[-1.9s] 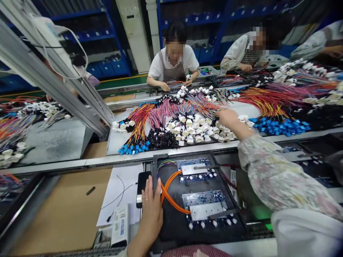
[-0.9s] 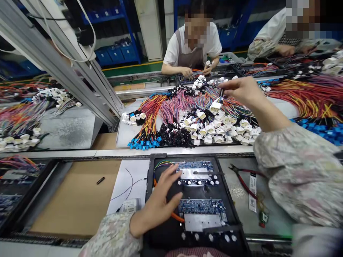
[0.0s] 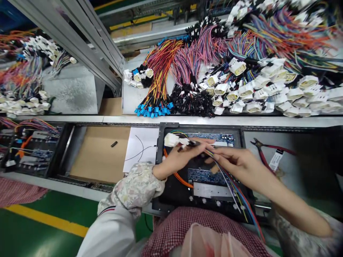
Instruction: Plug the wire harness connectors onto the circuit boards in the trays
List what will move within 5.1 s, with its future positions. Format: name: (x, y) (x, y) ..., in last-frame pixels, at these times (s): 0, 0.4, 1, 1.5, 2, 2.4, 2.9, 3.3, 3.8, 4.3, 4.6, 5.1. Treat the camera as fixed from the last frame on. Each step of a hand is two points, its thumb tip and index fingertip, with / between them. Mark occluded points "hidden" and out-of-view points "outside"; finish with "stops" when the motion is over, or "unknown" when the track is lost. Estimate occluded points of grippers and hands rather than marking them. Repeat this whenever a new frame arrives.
multicolored wire harness with white connector: (201, 148) (186, 137) (183, 134) (182, 135) (177, 131) (176, 132) (177, 131) (181, 131) stops
left hand: (208, 148)/(215, 148) (193, 139)/(196, 141) (189, 133)/(192, 131) (187, 133)/(190, 133) (182, 130)/(184, 130) (181, 130)/(183, 129) (182, 128)/(183, 128) (187, 128)/(188, 127) stops
right hand: (213, 157)/(209, 164) (211, 152)/(210, 158) (222, 133)/(222, 133) (220, 132)/(219, 132) (201, 135)/(200, 137) (195, 133)/(192, 135) (211, 144)/(218, 150) (226, 134)/(223, 135) (223, 133)/(221, 135) (223, 133)/(220, 135) (223, 136)/(223, 134) (212, 134)/(210, 134)

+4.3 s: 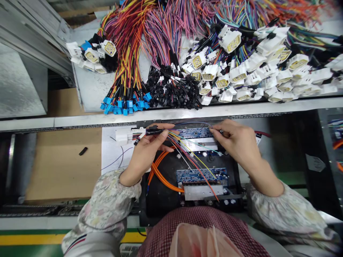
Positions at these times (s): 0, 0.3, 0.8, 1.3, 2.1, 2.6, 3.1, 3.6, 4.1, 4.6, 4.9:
right hand: (212, 129)/(208, 130) (212, 134)/(211, 130) (200, 132)/(197, 131) (200, 130)/(196, 130) (216, 126)/(216, 125) (205, 137)/(203, 134) (187, 133)/(185, 132) (186, 132)/(184, 132) (196, 142)/(203, 150) (201, 131)/(199, 131) (200, 132)/(199, 131)

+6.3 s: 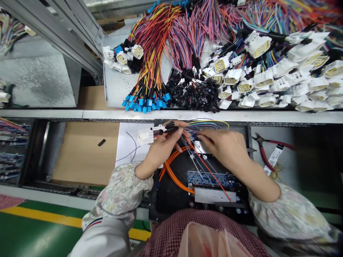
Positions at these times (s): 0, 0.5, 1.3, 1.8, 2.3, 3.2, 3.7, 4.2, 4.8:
left hand: (185, 129)/(188, 127) (187, 130)/(187, 128) (187, 126)/(186, 124) (193, 128)/(192, 125) (191, 128)/(191, 126) (190, 127)/(191, 126) (192, 126)/(191, 125) (191, 125)/(190, 124) (189, 125)/(190, 124)
right hand: (201, 136)/(200, 136) (223, 135)/(220, 135) (235, 157)/(244, 165) (246, 137)/(244, 137) (217, 144)/(214, 144) (211, 147)/(212, 145) (238, 134)/(234, 132) (232, 134)/(229, 131) (234, 135)/(231, 135)

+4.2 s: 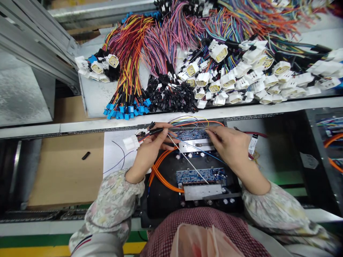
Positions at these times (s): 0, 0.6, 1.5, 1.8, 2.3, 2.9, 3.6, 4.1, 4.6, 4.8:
pink wire harness with black connectors: hidden hidden hidden hidden hidden hidden hidden (167, 58) (219, 171) (220, 168)
left hand: (171, 128)/(171, 127) (169, 128)/(171, 127) (169, 128)/(171, 127) (169, 128)/(171, 127) (160, 135)/(167, 130) (157, 142)/(169, 128) (165, 144)/(170, 126) (170, 154)/(168, 127) (163, 151)/(197, 175) (165, 157)/(195, 138)
right hand: (209, 132)/(208, 129) (211, 133)/(210, 132) (204, 131)/(203, 131) (207, 143)/(208, 139) (201, 132)/(198, 131) (201, 133)/(198, 132) (203, 129)/(204, 128) (174, 45)/(163, 49) (229, 175)/(208, 162) (225, 170)/(217, 168)

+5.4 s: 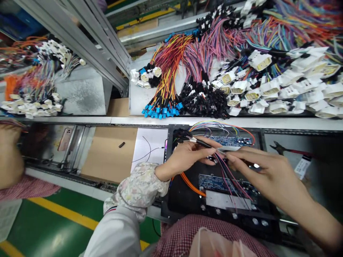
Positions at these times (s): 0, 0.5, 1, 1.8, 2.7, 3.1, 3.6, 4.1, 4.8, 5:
pink wire harness with black connectors: (214, 151) (190, 135) (194, 138) (193, 137) stops
left hand: (220, 152)/(220, 149) (197, 136)/(201, 130) (199, 137)/(203, 136) (198, 136)/(203, 136) (196, 134)/(200, 135) (196, 134)/(201, 135) (195, 133)/(199, 134) (195, 133)/(201, 132) (195, 134)/(199, 137) (194, 134)/(199, 137)
right hand: (230, 159)/(224, 162) (229, 141)/(226, 140) (225, 139)/(224, 138) (224, 139)/(221, 138) (220, 137)/(224, 138) (220, 137)/(225, 138) (216, 138)/(214, 139) (212, 144)/(214, 142) (220, 146)/(214, 144) (224, 145)/(225, 148)

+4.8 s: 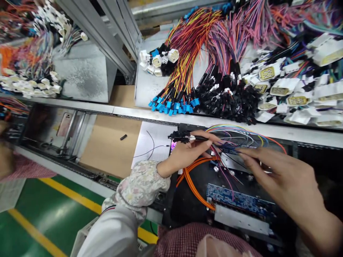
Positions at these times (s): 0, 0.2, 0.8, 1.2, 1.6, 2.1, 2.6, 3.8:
left hand: (217, 142)/(221, 145) (216, 142)/(221, 145) (219, 139)/(224, 137) (219, 139)/(224, 136) (220, 139)/(224, 137) (220, 138)/(224, 138) (220, 137)/(225, 132) (221, 138)/(223, 139)
right hand: (245, 160)/(237, 156) (253, 161)/(250, 162) (248, 151)/(244, 151) (246, 151)/(243, 152) (246, 151)/(242, 153) (240, 150)/(234, 147) (238, 154)/(238, 148) (280, 161)/(281, 167)

